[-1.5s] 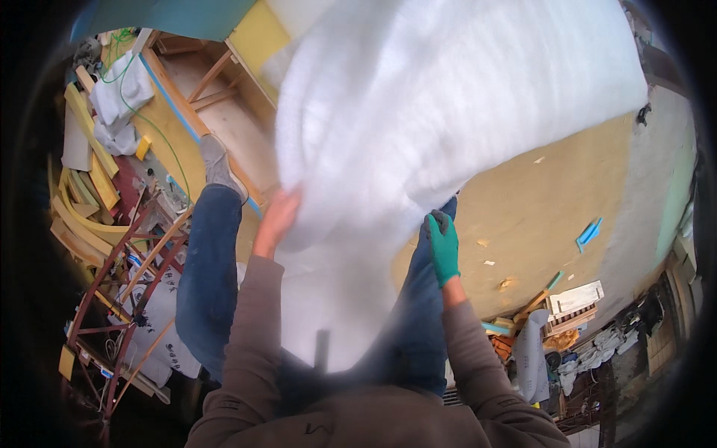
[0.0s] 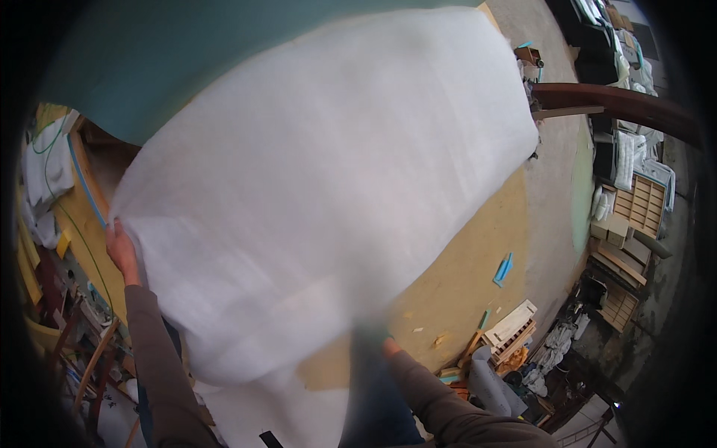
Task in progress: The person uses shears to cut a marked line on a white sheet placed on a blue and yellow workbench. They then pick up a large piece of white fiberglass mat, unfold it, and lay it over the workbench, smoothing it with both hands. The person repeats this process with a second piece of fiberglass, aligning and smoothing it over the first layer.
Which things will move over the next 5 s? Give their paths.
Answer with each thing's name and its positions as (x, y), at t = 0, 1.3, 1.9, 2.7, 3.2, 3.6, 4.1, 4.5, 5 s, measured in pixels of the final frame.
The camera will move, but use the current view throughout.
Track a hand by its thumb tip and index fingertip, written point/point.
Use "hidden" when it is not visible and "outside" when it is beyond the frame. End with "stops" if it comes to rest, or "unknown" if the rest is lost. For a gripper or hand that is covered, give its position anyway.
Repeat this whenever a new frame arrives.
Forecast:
white batting sheet: (330, 185) (285, 197) (284, 184) (274, 173) (312, 167) (296, 175) (292, 178) (306, 176) (313, 188)
long crumpled white batting piece: (274, 409) (274, 408) (233, 356) (208, 331) (241, 341) (233, 342) (251, 373) (258, 370) (245, 388)
left hand: (116, 219)/(112, 222) (141, 202)/(139, 206) (169, 186)/(167, 181) (193, 229)/(189, 235) (205, 203)/(197, 196) (201, 211)/(196, 203) (231, 247)/(213, 239) (234, 256)/(225, 246) (275, 322)/(264, 318)
right hand: (356, 319)/(358, 325) (232, 143)/(243, 111) (170, 161)/(185, 126) (169, 158)/(184, 127) (200, 155)/(201, 128) (190, 191)/(205, 155) (185, 184)/(201, 153) (228, 236)/(230, 203) (216, 235)/(226, 203)

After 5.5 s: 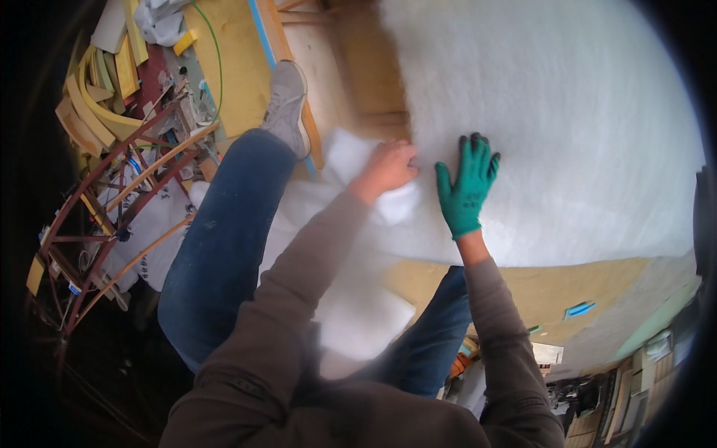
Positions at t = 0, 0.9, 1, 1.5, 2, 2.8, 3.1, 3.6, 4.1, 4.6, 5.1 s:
white batting sheet: (549, 134) (587, 169) (596, 175) (594, 174) (559, 161) (553, 176) (551, 178) (538, 192) (538, 198) stops
long crumpled white batting piece: (353, 274) (363, 286) (376, 294) (337, 270) (323, 260) (324, 279) (328, 269) (326, 265) (325, 271) (327, 264) (327, 271)
left hand: (415, 172)/(410, 161) (411, 212)/(398, 183) (412, 217)/(397, 188) (413, 228)/(396, 199) (426, 202)/(418, 188) (419, 257)/(411, 243) (427, 220)/(426, 214) (430, 233)/(425, 229) (408, 246)/(411, 238) (410, 236)/(410, 233) (399, 246)/(401, 239)
right hand: (442, 161)/(467, 134) (534, 209)/(540, 179) (540, 229)/(543, 203) (508, 268)/(512, 247) (433, 172)/(444, 149) (428, 166)/(454, 142) (444, 195)/(464, 170) (443, 243)/(452, 242) (435, 212)/(443, 224) (431, 227)/(426, 219) (453, 232)/(456, 225)

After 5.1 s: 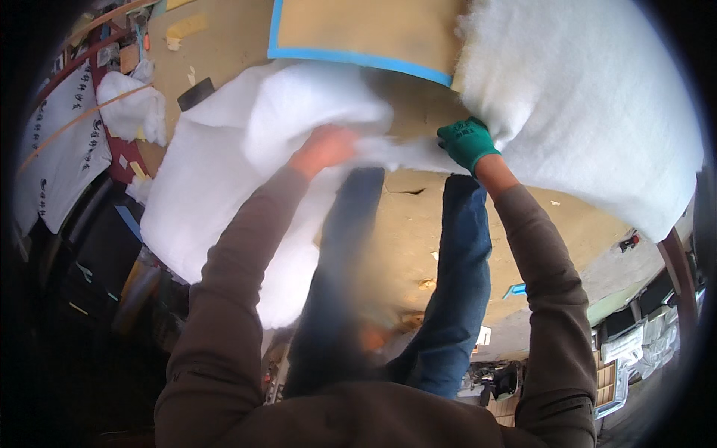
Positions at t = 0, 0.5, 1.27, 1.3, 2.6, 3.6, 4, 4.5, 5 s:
white batting sheet: (588, 106) (583, 94) (617, 86) stops
long crumpled white batting piece: (241, 179) (233, 185) (194, 266) (190, 271) (242, 244) (119, 336) (95, 290) (97, 236) (124, 225)
left hand: (357, 154)/(359, 146) (332, 192)/(324, 180) (239, 319)/(230, 309) (235, 323)/(226, 314) (297, 306)/(298, 298) (123, 341)/(123, 333) (87, 281)/(89, 273) (117, 260)/(119, 255) (128, 250)/(131, 246)
right hand: (437, 146)/(441, 140) (454, 164)/(453, 156) (277, 236)/(276, 230) (273, 247)/(272, 240) (426, 310)/(438, 285) (226, 230)/(222, 219) (179, 257)/(189, 244) (223, 282)/(234, 268) (302, 287)/(307, 271)

